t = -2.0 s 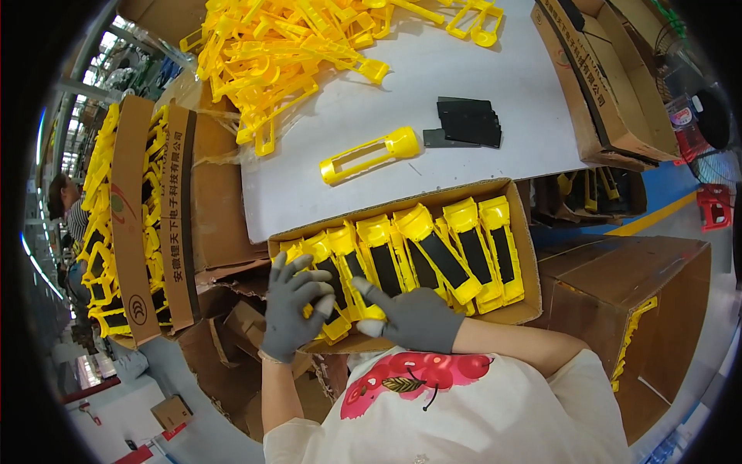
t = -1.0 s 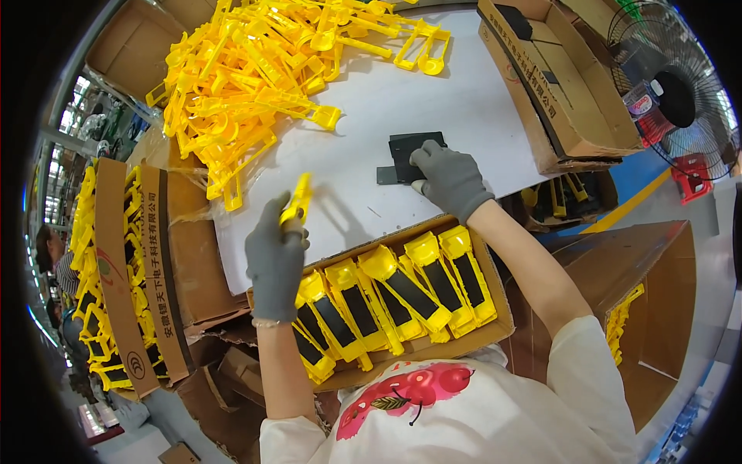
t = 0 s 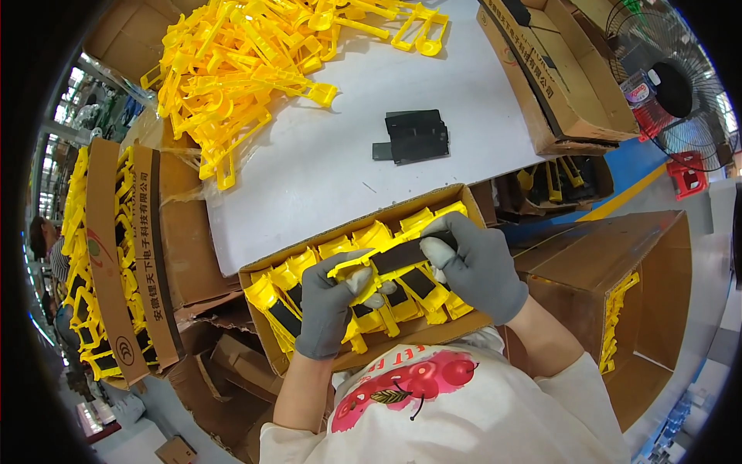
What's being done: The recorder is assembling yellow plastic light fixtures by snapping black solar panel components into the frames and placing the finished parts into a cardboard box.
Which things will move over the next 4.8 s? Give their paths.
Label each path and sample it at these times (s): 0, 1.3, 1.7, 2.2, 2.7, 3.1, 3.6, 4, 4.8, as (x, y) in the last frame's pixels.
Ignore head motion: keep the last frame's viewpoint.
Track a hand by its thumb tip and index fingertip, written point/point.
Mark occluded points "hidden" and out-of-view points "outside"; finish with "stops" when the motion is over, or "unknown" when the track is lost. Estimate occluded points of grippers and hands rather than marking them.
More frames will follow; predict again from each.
yellow plastic frame: (397, 247) (340, 285) (340, 285) (340, 285) (340, 285) (340, 285) hidden hidden hidden
black solar panel: (406, 254) (346, 290) (346, 290) (346, 290) (346, 290) (346, 290) hidden hidden hidden
yellow plastic frame: (300, 87) (300, 87) (306, 95) (300, 199) (301, 206) (287, 163) (385, 244) (390, 248) (353, 295)
black solar panel: hidden hidden hidden (418, 141) (432, 152) (442, 204) (402, 247) (399, 253) (360, 299)
left hand: (363, 270)/(370, 248) (286, 159)/(269, 140) (289, 76)/(258, 54) (270, 187)/(262, 143) (333, 199)/(355, 180) (266, 196)/(258, 181) (351, 266)/(359, 245) (365, 269)/(368, 255) (334, 291)/(329, 278)
right hand: (425, 247)/(429, 235) (429, 165)/(426, 138) (425, 170)/(422, 146) (422, 169)/(425, 147) (429, 155)/(438, 127) (465, 201)/(466, 193) (427, 245)/(424, 231) (410, 256)/(419, 231) (415, 184)/(412, 163)

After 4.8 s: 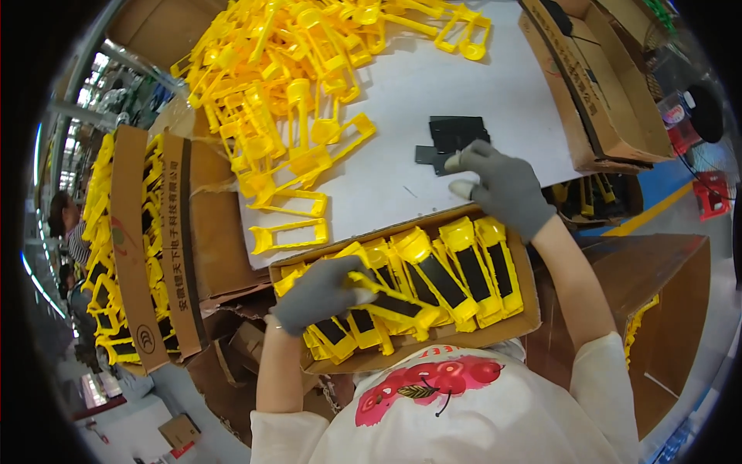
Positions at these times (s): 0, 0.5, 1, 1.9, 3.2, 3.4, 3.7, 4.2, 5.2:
yellow plastic frame: (388, 302) (392, 278) stops
black solar panel: (394, 305) (401, 286) stops
yellow plastic frame: (290, 235) (289, 237) (307, 224) (406, 246) (453, 269) (462, 269) (461, 308) (430, 297) (446, 294)
black solar panel: (454, 164) (456, 156) (449, 226) (441, 267) (451, 275) (457, 276) (453, 315) (438, 305) (451, 303)
yellow plastic frame: (286, 177) (286, 177) (286, 177) (286, 177) (286, 177) (286, 177) (286, 177) (286, 177) (329, 188)
left hand: (368, 295)/(363, 280) (263, 247)/(254, 236) (293, 262)/(293, 244) (374, 272)/(376, 245) (402, 292)/(406, 269) (411, 294)/(414, 275) (416, 317)/(419, 299) (415, 278)/(400, 235) (294, 225)/(293, 206)
right hand: (457, 193)/(455, 172) (454, 169)/(445, 147) (485, 222)/(485, 210) (471, 258)/(463, 250) (472, 266)/(471, 254) (465, 273)/(476, 250) (469, 305)/(476, 282) (485, 283)/(498, 260) (461, 150)/(459, 130)

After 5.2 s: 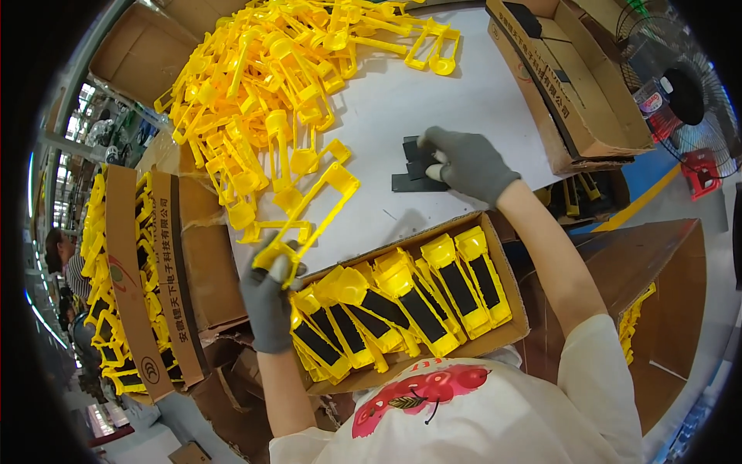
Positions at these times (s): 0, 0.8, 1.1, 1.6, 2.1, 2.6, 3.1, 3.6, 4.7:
yellow plastic frame: (307, 220) (406, 276) (404, 279) (407, 283) (407, 286) (407, 295) (423, 332) (458, 305) (428, 342)
black solar panel: (435, 160) (414, 283) (410, 288) (426, 295) (424, 293) (417, 297) (426, 336) (457, 309) (559, 279)
left hand: (278, 259)/(275, 240) (369, 306)/(372, 286) (365, 305)/(367, 285) (388, 311)/(383, 285) (373, 312)/(373, 289) (391, 319)/(392, 300) (408, 338)/(413, 322) (442, 295)/(438, 284) (380, 343)/(394, 327)
right hand: (431, 170)/(427, 150) (428, 282)/(434, 266) (429, 282)/(435, 271) (441, 293)/(441, 285) (447, 289)/(446, 284) (432, 294)/(443, 280) (457, 337)/(455, 302) (488, 325)/(493, 303) (585, 298)/(588, 266)

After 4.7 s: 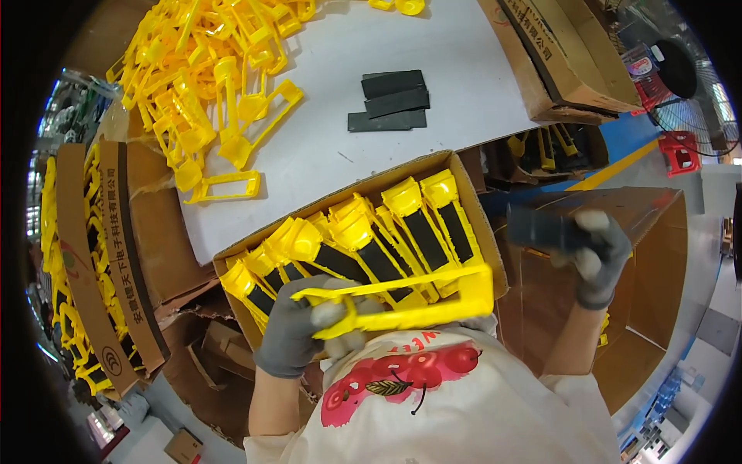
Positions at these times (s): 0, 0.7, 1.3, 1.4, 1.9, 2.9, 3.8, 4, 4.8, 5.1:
yellow plastic frame: (397, 299) (410, 257) (405, 267) (404, 266) (413, 283) (451, 224) stops
black solar panel: (545, 230) (427, 264) (418, 269) (418, 267) (414, 287) (456, 230) stops
yellow plastic frame: (224, 187) (224, 187) (224, 187) (224, 187) (224, 187) (223, 191) (237, 208) (295, 202) (387, 241) (403, 283)
black solar panel: hidden hidden hidden hidden hidden (394, 107) (410, 124) (406, 118) (397, 248) (405, 288)
left hand: (340, 302)/(357, 283) (367, 279)/(378, 256) (385, 287)/(391, 268) (385, 287)/(390, 269) (388, 291)/(390, 274) (188, 212)/(179, 200) (209, 233)/(213, 223) (260, 235)/(264, 211) (363, 268)/(362, 246) (385, 286)/(385, 270)
right hand: (578, 251)/(579, 216) (466, 265)/(462, 239) (448, 270)/(449, 239) (448, 267)/(458, 230) (448, 280)/(455, 266) (397, 116)/(392, 97) (427, 119)/(435, 105) (435, 134)/(436, 121) (427, 240)/(449, 188) (440, 285)/(450, 269)

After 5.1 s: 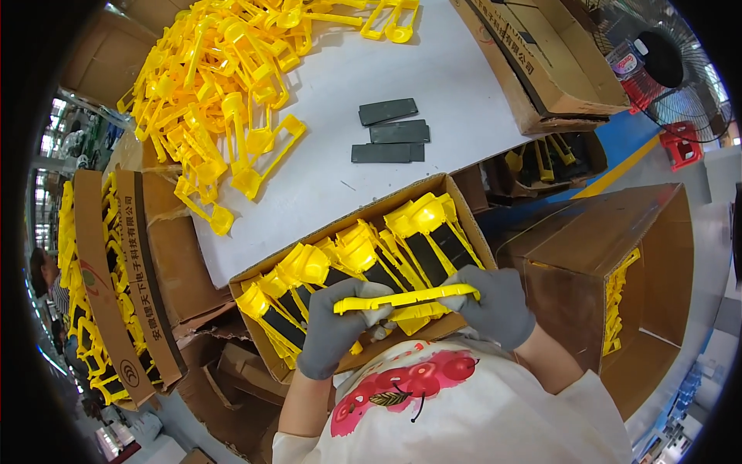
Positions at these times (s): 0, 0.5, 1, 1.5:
yellow plastic frame: (406, 302) (418, 265) stops
black solar panel: (408, 306) (428, 272) (423, 267) (423, 267)
yellow plastic frame: (270, 155) (270, 155) (275, 157) (268, 192)
left hand: (387, 305)/(387, 290) (404, 248)/(384, 192) (262, 189)/(248, 187) (238, 223)/(241, 210)
right hand: (440, 302)/(449, 286) (432, 172)/(437, 159) (385, 159)/(382, 139) (365, 162)/(360, 147)

